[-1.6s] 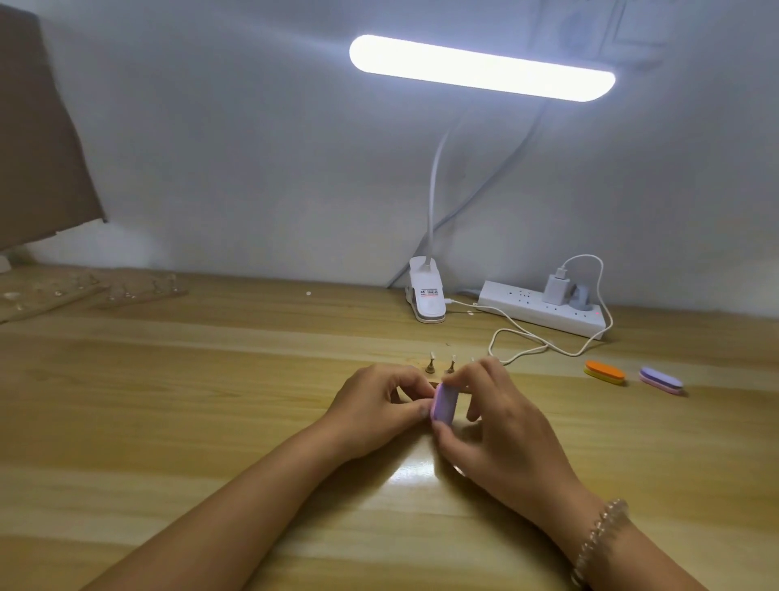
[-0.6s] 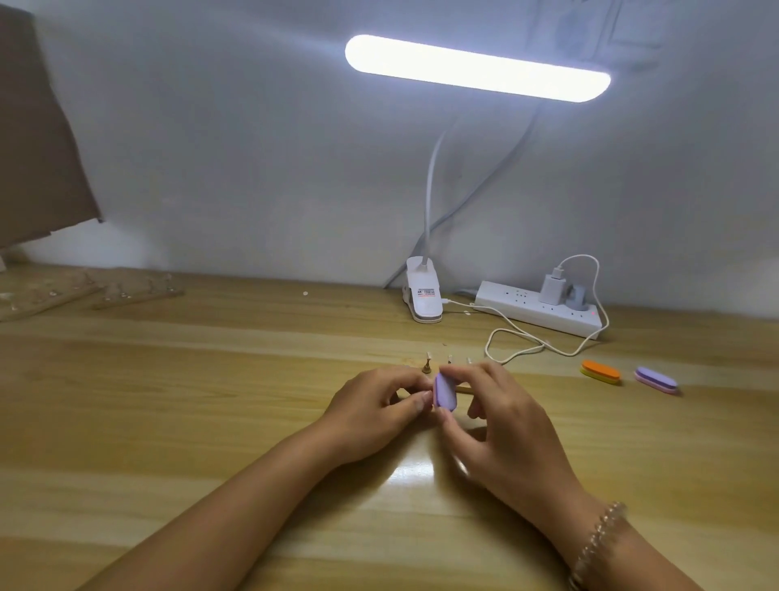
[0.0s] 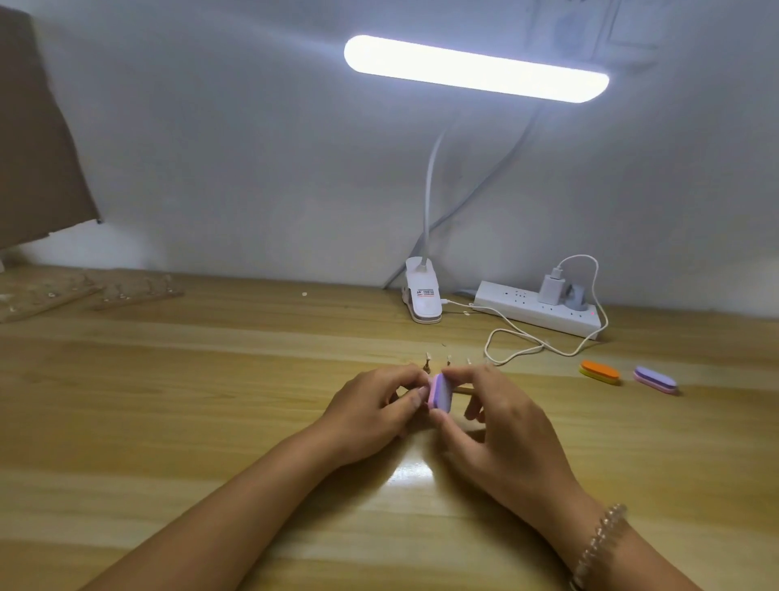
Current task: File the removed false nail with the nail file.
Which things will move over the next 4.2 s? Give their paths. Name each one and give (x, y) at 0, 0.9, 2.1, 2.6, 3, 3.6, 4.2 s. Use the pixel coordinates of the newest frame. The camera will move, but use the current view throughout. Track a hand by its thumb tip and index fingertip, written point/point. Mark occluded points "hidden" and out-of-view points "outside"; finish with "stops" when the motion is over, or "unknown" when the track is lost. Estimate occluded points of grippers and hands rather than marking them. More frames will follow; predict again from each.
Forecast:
purple nail buffer block: (439, 392) (438, 390) (438, 407) (461, 388) (455, 383) (447, 383) (449, 386)
right hand: (432, 417)/(440, 381) (433, 410)/(439, 378) (427, 419)/(460, 410) (443, 402)/(469, 381) (437, 403)/(451, 364) (439, 404)/(441, 368) (434, 402)/(445, 382)

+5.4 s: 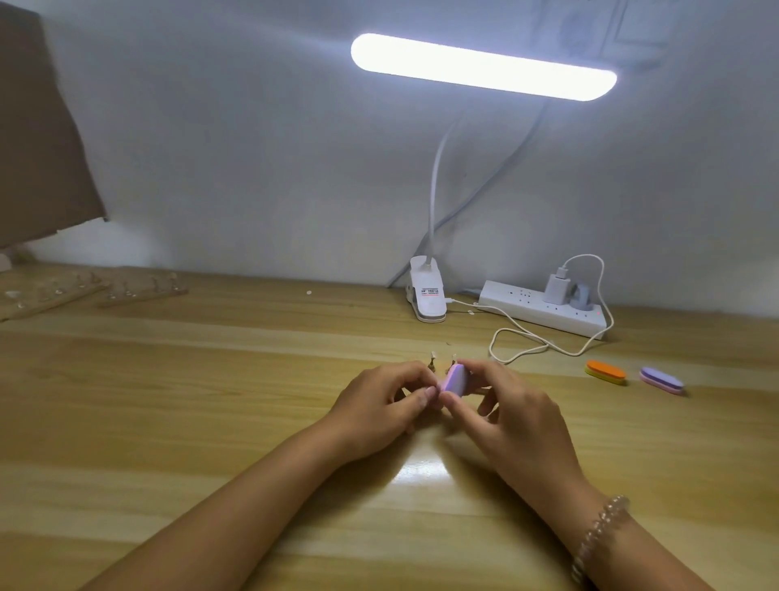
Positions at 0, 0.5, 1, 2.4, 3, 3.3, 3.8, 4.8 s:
purple nail buffer block: (455, 379) (466, 374) (443, 392) (450, 393) (460, 386) (456, 392) (456, 384) (456, 385)
right hand: (439, 402)/(451, 371) (451, 391)/(467, 379) (435, 415)/(437, 374) (441, 412)/(444, 379) (446, 403)/(452, 373) (446, 409)/(452, 382) (441, 400)/(452, 374) (441, 403)/(461, 385)

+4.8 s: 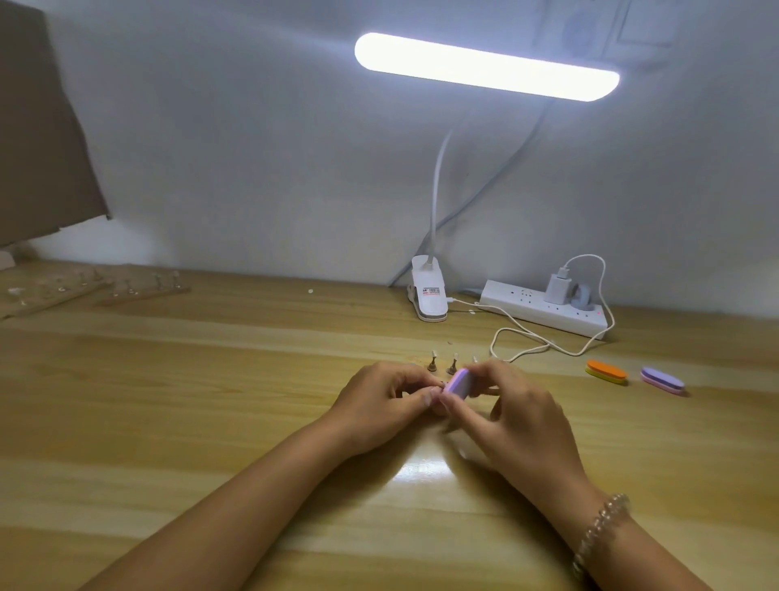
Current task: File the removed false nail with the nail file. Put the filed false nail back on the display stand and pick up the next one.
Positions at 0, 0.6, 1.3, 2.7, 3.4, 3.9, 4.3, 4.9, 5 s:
purple nail buffer block: (458, 384) (456, 384) (448, 398) (457, 380) (455, 382) (450, 382) (461, 380) (464, 372) (448, 386)
false nail on metal holder: hidden (442, 390) hidden (443, 387) (438, 380) (438, 380) (443, 385) (443, 381) (438, 375)
right hand: (443, 401)/(463, 384) (443, 399)/(453, 376) (435, 423)/(442, 382) (446, 393)/(449, 375) (445, 403)/(449, 363) (441, 400)/(446, 363) (451, 394)/(457, 356) (449, 391)/(457, 351) (440, 402)/(444, 359)

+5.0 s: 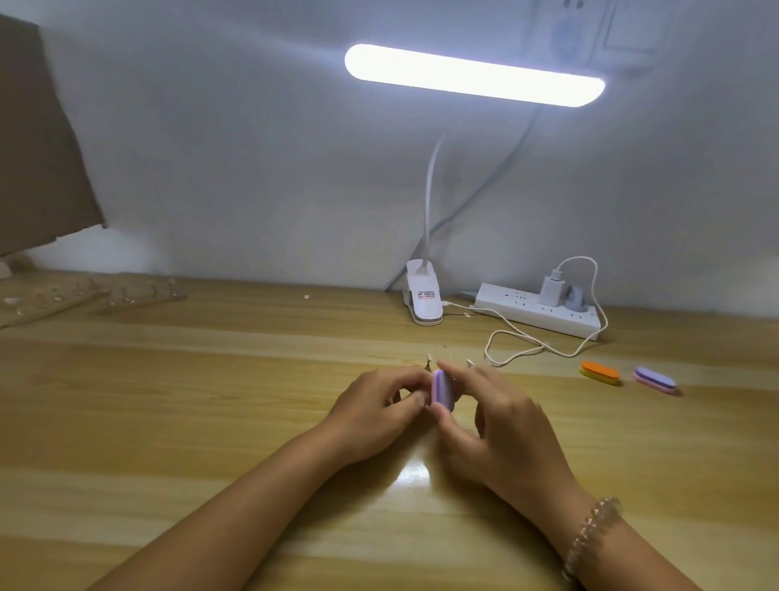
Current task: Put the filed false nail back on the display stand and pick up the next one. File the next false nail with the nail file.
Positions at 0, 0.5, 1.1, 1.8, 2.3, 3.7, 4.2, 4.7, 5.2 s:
purple nail buffer block: (442, 389) (514, 353) (503, 359) (501, 363) (494, 366) (452, 396) (453, 392) (450, 382) (438, 410)
false nail on metal holder: (431, 377) (409, 348) (409, 365) (403, 371) (394, 369) stops
false nail on metal holder: (428, 362) (428, 362) (428, 362) (428, 362) (423, 372) (432, 412) (428, 409) (428, 399) hidden
wooden nail display stand: hidden (448, 382) (446, 387) (445, 394) (445, 395) (427, 381) stops
left hand: (427, 392)/(441, 404) (404, 355)/(409, 356) (412, 369)/(413, 369) (414, 381)/(415, 381) (433, 379)/(424, 364) (425, 408)/(443, 407) stops
right hand: (435, 405)/(438, 362) (505, 359)/(510, 348) (493, 369)/(497, 353) (490, 373)/(496, 360) (486, 376)/(491, 361) (432, 417)/(462, 397) (434, 411)/(459, 397) (440, 401)/(448, 380) (425, 428)/(451, 412)

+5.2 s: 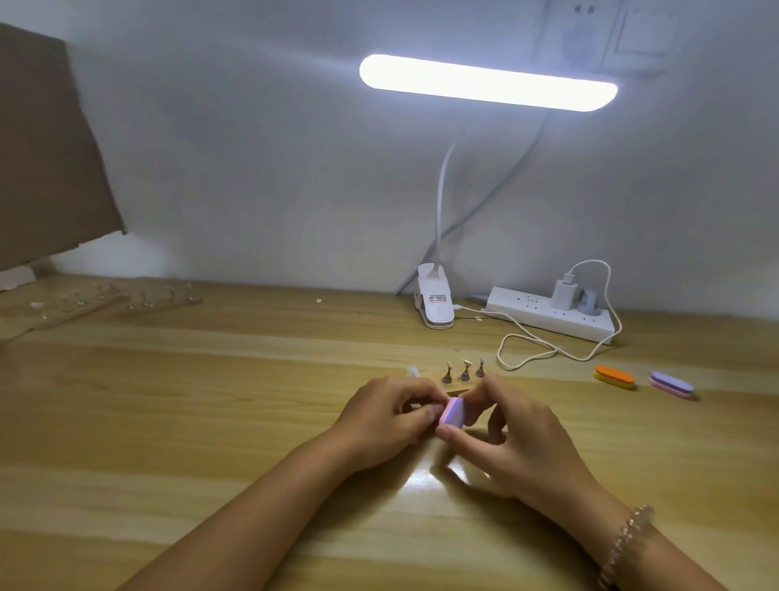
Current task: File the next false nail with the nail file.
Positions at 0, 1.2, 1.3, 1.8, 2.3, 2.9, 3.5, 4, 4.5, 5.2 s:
purple nail buffer block: (453, 413) (457, 399) (447, 411) (462, 396) (452, 402) (458, 395) (460, 396) (460, 397) (448, 409) (458, 398)
right hand: (440, 430)/(465, 416) (443, 426)/(466, 407) (437, 433)/(465, 411) (452, 421)/(465, 394) (439, 423)/(461, 403) (442, 412)/(462, 398) (442, 417)/(468, 404) (444, 414)/(471, 401) (434, 429)/(461, 408) (440, 417)/(467, 402)

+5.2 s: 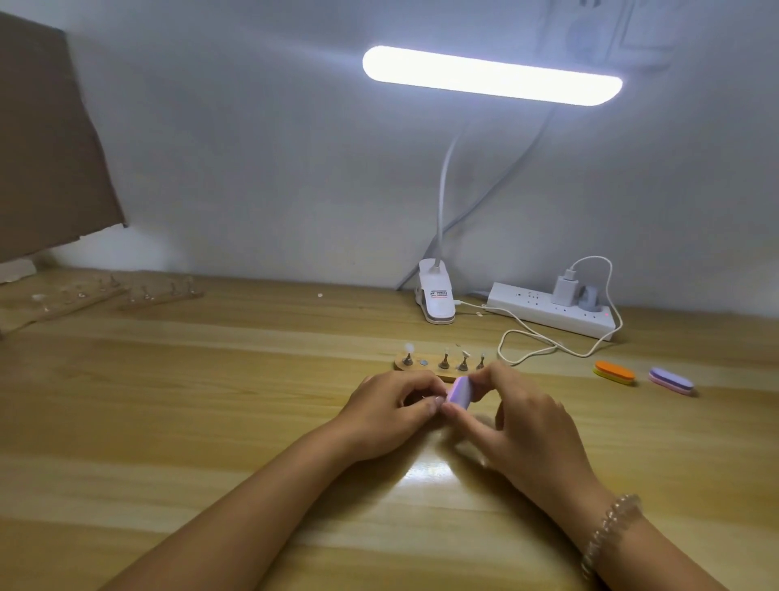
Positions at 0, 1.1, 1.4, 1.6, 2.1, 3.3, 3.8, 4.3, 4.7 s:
right hand: (441, 411)/(468, 397) (440, 413)/(462, 398) (440, 415)/(461, 398) (457, 397)/(476, 392) (440, 424)/(465, 400) (445, 410)/(478, 391) (440, 413)/(471, 393) (439, 418)/(472, 402) (445, 404)/(476, 394)

